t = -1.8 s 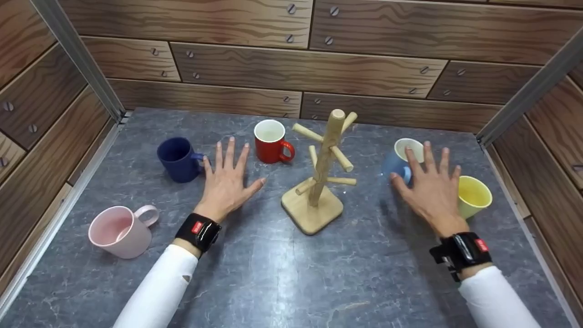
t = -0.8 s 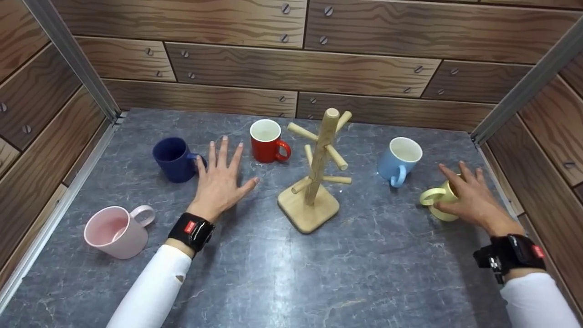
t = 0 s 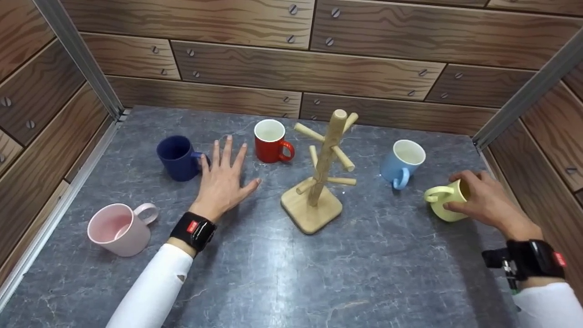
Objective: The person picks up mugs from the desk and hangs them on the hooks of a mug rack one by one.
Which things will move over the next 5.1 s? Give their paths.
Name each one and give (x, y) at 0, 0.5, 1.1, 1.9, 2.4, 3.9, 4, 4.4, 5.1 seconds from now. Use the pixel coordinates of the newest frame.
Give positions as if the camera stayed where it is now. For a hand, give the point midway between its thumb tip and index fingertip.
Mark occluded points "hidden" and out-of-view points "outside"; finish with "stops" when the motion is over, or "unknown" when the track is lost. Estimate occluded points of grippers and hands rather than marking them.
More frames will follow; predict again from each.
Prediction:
yellow mug: (449, 202) (419, 209) (370, 231) (319, 227) (312, 219) (307, 210) stops
left hand: (263, 167) (273, 172) (289, 186) (303, 204) (304, 223) (299, 205) (301, 204) (302, 199) (293, 181)
right hand: (451, 196) (429, 201) (382, 218) (332, 216) (329, 206) (326, 202) (325, 205) (331, 206) (368, 195)

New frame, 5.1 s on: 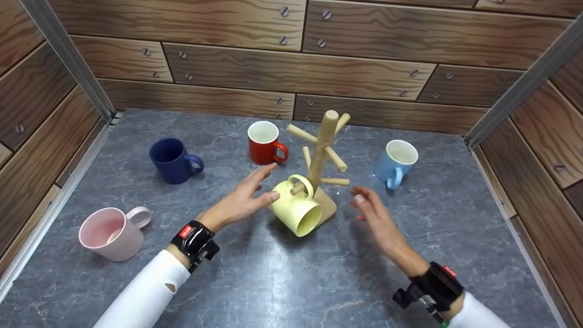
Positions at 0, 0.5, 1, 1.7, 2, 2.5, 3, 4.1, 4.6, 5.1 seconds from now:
yellow mug: (295, 208) (295, 208) (295, 208) (295, 208) (292, 203) (283, 187) stops
left hand: (286, 182) (283, 170) (282, 171) (304, 196) (297, 186) (292, 168) (289, 162) (258, 175) (256, 178) (257, 180)
right hand: (361, 195) (380, 177) (395, 164) (355, 188) (349, 193) (337, 193) (351, 184) (382, 146) (382, 146) (381, 152)

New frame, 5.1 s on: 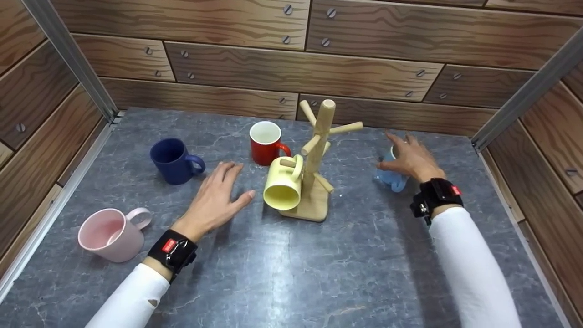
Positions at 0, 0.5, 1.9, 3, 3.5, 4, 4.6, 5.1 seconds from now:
light blue mug: (392, 171) (391, 169) (372, 199) (339, 227) (336, 223) (343, 216) (344, 207) (343, 203)
left hand: (258, 182) (259, 184) (279, 189) (336, 232) (335, 229) (337, 224) (336, 217) (335, 215)
right hand: (385, 154) (390, 162) (385, 184) (352, 208) (352, 203) (357, 197) (358, 186) (357, 179)

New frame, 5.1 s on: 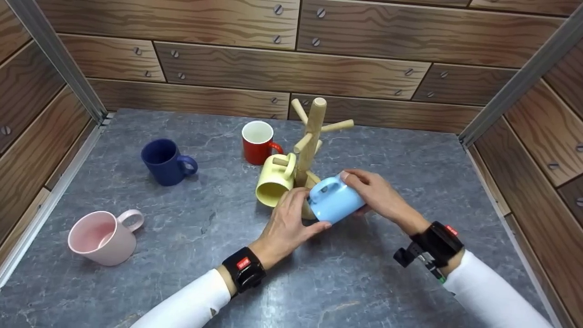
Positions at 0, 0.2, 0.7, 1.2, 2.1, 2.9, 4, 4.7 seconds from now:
yellow mug: (275, 181) (275, 181) (275, 181) (275, 181) (275, 181) (275, 181) (281, 188) (287, 165)
light blue mug: (335, 200) (333, 199) (329, 196) (324, 196) (319, 198) (317, 197) (318, 196) (307, 198)
left hand: (329, 212) (326, 213) (318, 211) (316, 212) (311, 208) (302, 163) (308, 154) (302, 133)
right hand: (349, 177) (347, 175) (342, 173) (337, 174) (335, 174) (363, 135) (358, 131) (364, 145)

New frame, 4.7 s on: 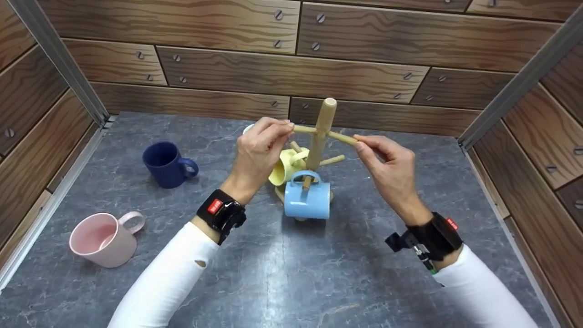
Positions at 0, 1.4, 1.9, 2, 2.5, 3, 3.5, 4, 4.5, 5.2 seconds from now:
yellow mug: (287, 167) (294, 156) stops
dark blue mug: (165, 164) (165, 164) (165, 164) (165, 164) (165, 164) (165, 164) (173, 167) (172, 167) (172, 163) (209, 163)
left hand: (302, 136) (283, 126) (223, 147) (215, 151) (198, 159) (198, 161) (194, 162) (192, 164) (192, 160) (224, 155)
right hand: (363, 147) (362, 153) (370, 154) (372, 154) (373, 159) (370, 163) stops

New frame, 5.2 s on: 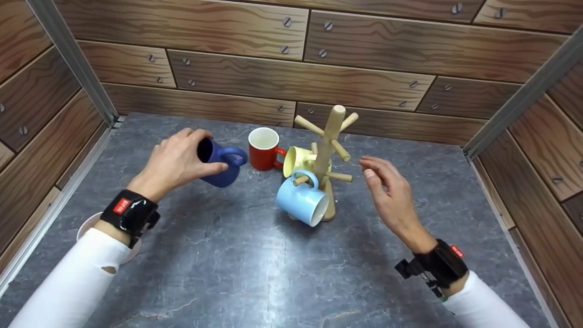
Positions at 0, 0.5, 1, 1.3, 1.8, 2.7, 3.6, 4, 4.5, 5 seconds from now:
dark blue mug: (219, 163) (244, 167) (271, 182) (283, 186) (295, 196) (332, 201) (354, 205) (358, 200) (350, 200) (347, 202)
left hand: (230, 157) (252, 160) (276, 173) (286, 176) (297, 184) (326, 200) (346, 213) (323, 196) (305, 188) (297, 189)
right hand: (369, 170) (362, 177) (339, 193) (328, 196) (322, 196) (360, 195) (375, 190) (379, 187) (371, 186) (363, 186)

